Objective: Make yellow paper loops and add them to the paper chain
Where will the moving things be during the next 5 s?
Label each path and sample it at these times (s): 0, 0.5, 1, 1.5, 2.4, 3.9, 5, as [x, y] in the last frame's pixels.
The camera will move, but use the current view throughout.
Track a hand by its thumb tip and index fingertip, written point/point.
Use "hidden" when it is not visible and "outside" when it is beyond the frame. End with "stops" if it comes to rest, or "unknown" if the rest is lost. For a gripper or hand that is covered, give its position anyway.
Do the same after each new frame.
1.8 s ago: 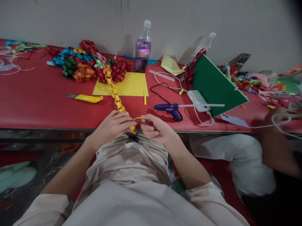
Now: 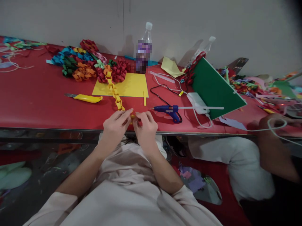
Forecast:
yellow paper strip: [133, 116] [131, 111] [132, 114] [121, 108] [123, 115] stops
blue hot glue gun: [169, 110] [169, 110] [169, 110] [169, 110] [151, 120] [150, 119] [165, 115]
left hand: [129, 116]/[134, 110] [129, 111]/[131, 105] [132, 115]/[133, 106] [121, 110]/[121, 103] [124, 115]/[125, 108] stops
right hand: [136, 117]/[134, 118] [140, 114]/[134, 112] [138, 116]/[134, 116] [171, 117]/[178, 111] [146, 126]/[150, 126] [145, 125]/[148, 130] [161, 121]/[164, 118]

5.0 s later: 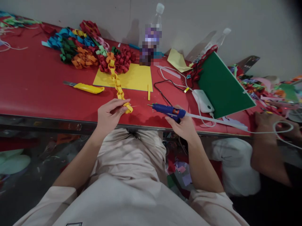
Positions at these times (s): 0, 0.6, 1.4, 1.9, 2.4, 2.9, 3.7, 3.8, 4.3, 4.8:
yellow paper strip: [127, 106] [127, 105] [129, 106] [130, 107] [130, 107] [131, 107] [132, 107] [134, 107] stops
left hand: [128, 108]/[129, 101] [127, 107]/[129, 99] [126, 107]/[127, 98] [124, 105]/[120, 95] [126, 110]/[130, 103] [125, 111]/[131, 107] [131, 109]/[126, 104] [133, 110]/[127, 104] [133, 112]/[128, 106] [131, 113]/[127, 110]
right hand: [165, 117]/[168, 114] [188, 133]/[186, 135] [131, 109]/[135, 104] [132, 108]/[136, 105] [132, 109]/[135, 106] [133, 109]/[134, 105] [139, 111]/[139, 109] [138, 112]/[138, 111] [138, 114]/[136, 114] [138, 112]/[137, 112]

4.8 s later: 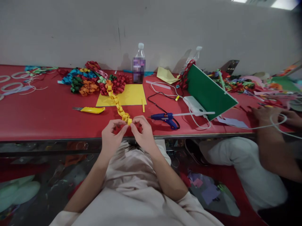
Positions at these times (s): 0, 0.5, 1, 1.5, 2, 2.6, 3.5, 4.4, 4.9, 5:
yellow paper chain: [118, 105] [116, 103] [116, 104] [115, 103] [115, 104] [116, 104] [113, 105] stops
left hand: [127, 126]/[124, 124] [129, 125]/[132, 117] [129, 124]/[131, 119] [129, 125]/[131, 117] [128, 124]/[130, 117] [127, 122]/[128, 116] [130, 122]/[130, 117] [125, 119]/[124, 119] stops
right hand: [132, 124]/[132, 124] [130, 124]/[132, 126] [126, 123]/[131, 127] [126, 122]/[130, 125] [125, 121]/[131, 125] [127, 121]/[130, 124] [128, 120]/[133, 124] [128, 120]/[128, 120] stops

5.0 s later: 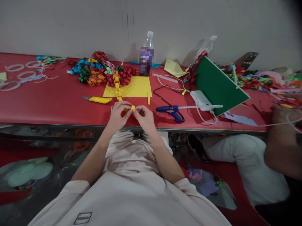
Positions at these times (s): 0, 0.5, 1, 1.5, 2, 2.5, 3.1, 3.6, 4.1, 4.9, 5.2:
yellow paper chain: [118, 94] [119, 94] [118, 94] [100, 99] [112, 85] [113, 94] [113, 95] [112, 92] [113, 95] stops
yellow paper strip: [133, 108] [132, 109] [133, 108] [77, 89] [118, 91] [131, 112] [129, 109] stops
yellow paper strip: [149, 98] [149, 98] [149, 98] [149, 98] [142, 93] [140, 86] [139, 104] [141, 103] [140, 103] [130, 118] [134, 122]
left hand: [132, 110]/[131, 110] [131, 111]/[131, 111] [132, 111]/[131, 111] [80, 92]/[86, 94] [117, 91]/[119, 98] [130, 113]/[132, 114] [129, 110]/[130, 111] [129, 111]/[130, 111] [129, 109]/[129, 110] [125, 112]/[131, 113] [129, 132]/[136, 135]
right hand: [134, 110]/[135, 111] [132, 112]/[134, 113] [134, 110]/[135, 111] [140, 104]/[141, 102] [140, 100]/[136, 99] [144, 95]/[141, 81] [139, 112]/[136, 106] [135, 111]/[137, 102] [138, 110]/[137, 104] [135, 122]/[133, 124] [136, 112]/[132, 115]

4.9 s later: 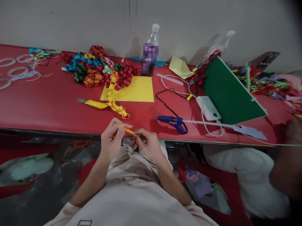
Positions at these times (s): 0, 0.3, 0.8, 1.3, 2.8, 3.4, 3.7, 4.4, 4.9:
yellow paper strip: [126, 116] [126, 116] [126, 116] [126, 116] [126, 116] [126, 116] [126, 116] [129, 119] [128, 124]
yellow paper strip: [128, 131] [131, 139] [121, 153] [132, 146] [136, 143] [138, 151] [141, 132] [133, 118] [129, 118]
left hand: [123, 128]/[129, 127] [125, 155]/[133, 157] [119, 161]/[131, 165] [128, 159]/[133, 163] [134, 142]/[132, 156] [137, 141]/[136, 152] [124, 122]/[130, 113] [131, 121]/[133, 113] [124, 122]/[130, 117]
right hand: [133, 135]/[132, 137] [135, 128]/[131, 129] [118, 134]/[122, 134] [136, 129]/[134, 135] [143, 144]/[138, 145] [139, 154]/[139, 148] [147, 132]/[145, 129] [139, 120]/[134, 116] [139, 114]/[131, 116]

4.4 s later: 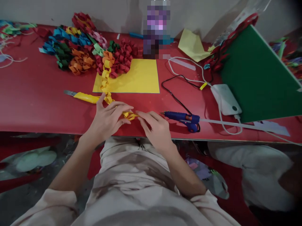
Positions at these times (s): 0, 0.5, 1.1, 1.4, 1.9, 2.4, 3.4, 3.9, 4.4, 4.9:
yellow paper strip: [134, 116] [129, 116] [124, 123] [129, 121] [126, 116] [129, 113] [127, 113] [126, 113] [124, 116] [121, 119]
left hand: [131, 120]/[133, 109] [123, 121]/[130, 115] [116, 122]/[123, 116] [121, 126]/[130, 125] [124, 123]/[129, 123] [128, 119]/[124, 110] [123, 116]/[127, 110] [125, 114]/[121, 105] [122, 117]/[120, 110] [122, 120]/[119, 114]
right hand: [142, 119]/[135, 113] [142, 111]/[132, 113] [127, 114]/[132, 112] [130, 110]/[129, 111] [130, 111]/[130, 109] [131, 115]/[131, 114] [135, 117]/[127, 105] [134, 118]/[130, 116] [170, 146]/[173, 145] [176, 122]/[178, 116]

